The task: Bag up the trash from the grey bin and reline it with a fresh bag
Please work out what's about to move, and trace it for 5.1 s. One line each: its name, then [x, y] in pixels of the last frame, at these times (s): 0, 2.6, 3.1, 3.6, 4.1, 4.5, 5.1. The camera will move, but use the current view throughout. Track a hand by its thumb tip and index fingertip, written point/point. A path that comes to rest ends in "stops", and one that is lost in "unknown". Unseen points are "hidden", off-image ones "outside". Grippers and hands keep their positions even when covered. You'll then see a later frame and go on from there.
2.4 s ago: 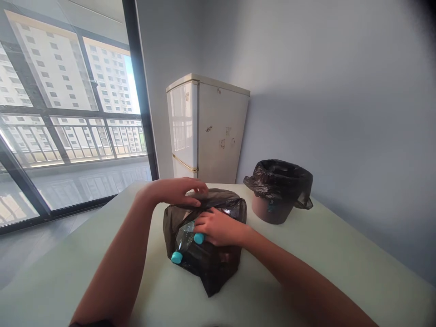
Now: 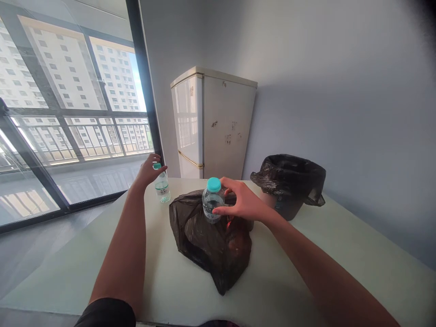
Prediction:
black plastic bag: [211, 240] [220, 232] [217, 236] [217, 241] stops
clear bottle with teal cap: [213, 202] hidden [138, 208] [140, 213] stops
orange soda can: hidden [234, 212] [234, 211] [233, 204] [209, 182] [194, 177] hidden
right hand: [213, 213]/[213, 194] [236, 199]/[237, 195] [231, 215]/[232, 206] [237, 204]/[235, 190] [219, 199]/[223, 185] [222, 214]/[225, 208] [241, 263]/[227, 241]

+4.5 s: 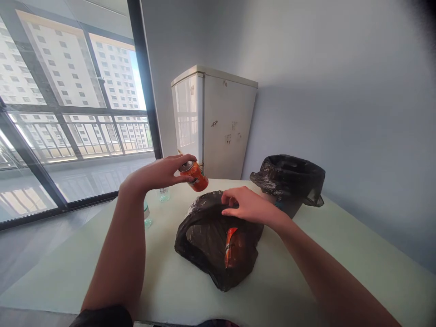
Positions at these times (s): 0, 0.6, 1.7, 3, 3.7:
black plastic bag: [217, 241] [217, 241] [217, 241] [221, 240] [226, 239]
orange soda can: [194, 176] hidden [188, 190] stops
orange soda can: [233, 247] [234, 251] [235, 254] [169, 204] [175, 216]
right hand: [221, 213]/[225, 208] [240, 262]/[226, 241] [246, 243]/[230, 242] [218, 214]/[217, 203] [227, 213]/[223, 204]

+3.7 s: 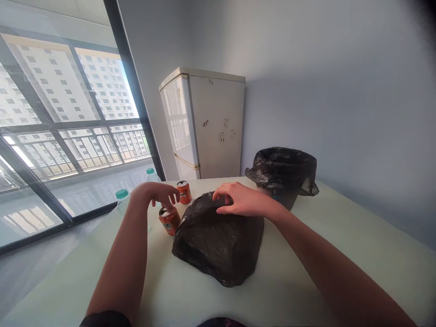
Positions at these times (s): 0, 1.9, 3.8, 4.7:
black plastic bag: [219, 239] [219, 234] [215, 238] [209, 243]
clear bottle with teal cap: [125, 209] [125, 209] [108, 183] [202, 211]
left hand: [169, 214]/[179, 205] [200, 193]/[206, 177] [99, 165]/[98, 166] [216, 192]/[220, 190]
right hand: [218, 213]/[215, 204] [233, 223]/[235, 222] [227, 202]/[223, 203] [221, 193]/[218, 186]

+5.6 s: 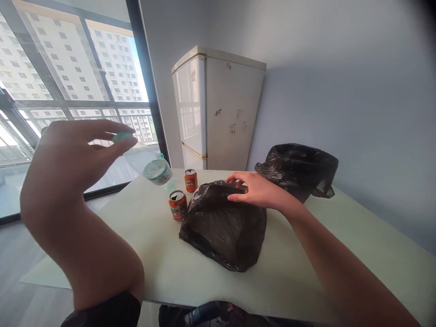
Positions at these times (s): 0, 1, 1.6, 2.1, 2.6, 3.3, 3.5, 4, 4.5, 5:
black plastic bag: [225, 226] [225, 225] [228, 240] [235, 216] [251, 212] [231, 227] [226, 211] [265, 200] [239, 196] [241, 180]
clear bottle with teal cap: [146, 162] [146, 192] stops
left hand: [135, 138]/[132, 134] [149, 177]/[150, 172] unknown
right hand: [229, 197]/[227, 186] [241, 201]/[236, 190] [243, 188]/[236, 186] [237, 175]/[235, 174] [288, 154]/[292, 152] [291, 184]/[292, 178] unknown

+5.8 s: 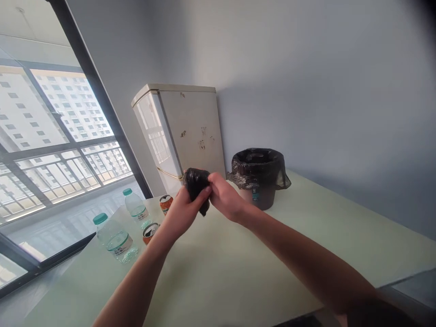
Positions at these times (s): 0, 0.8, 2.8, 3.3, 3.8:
black plastic bag: [196, 185] [205, 185] [333, 220] [318, 229] [278, 254]
left hand: [209, 188]/[205, 190] [209, 195]/[202, 196] [225, 214]/[219, 213] [225, 247]/[217, 254] [222, 246]/[216, 254]
right hand: [205, 175]/[188, 176] [204, 172]/[204, 180] [343, 228]/[335, 219] unknown

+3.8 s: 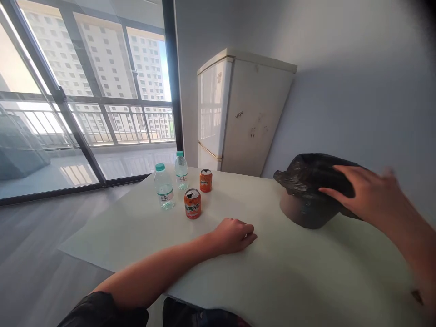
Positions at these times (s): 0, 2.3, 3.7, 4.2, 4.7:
clear bottle with teal cap: [181, 171] [181, 171] [181, 171] [180, 174] [219, 124]
clear bottle with teal cap: [164, 187] [211, 138] hidden [253, 171] hidden
left hand: [253, 237]/[244, 240] [236, 225]/[237, 221] unknown
right hand: [326, 182]/[336, 169] [236, 132]/[234, 118] [192, 160]/[190, 156] [167, 157]/[170, 154] [235, 124]/[235, 110]

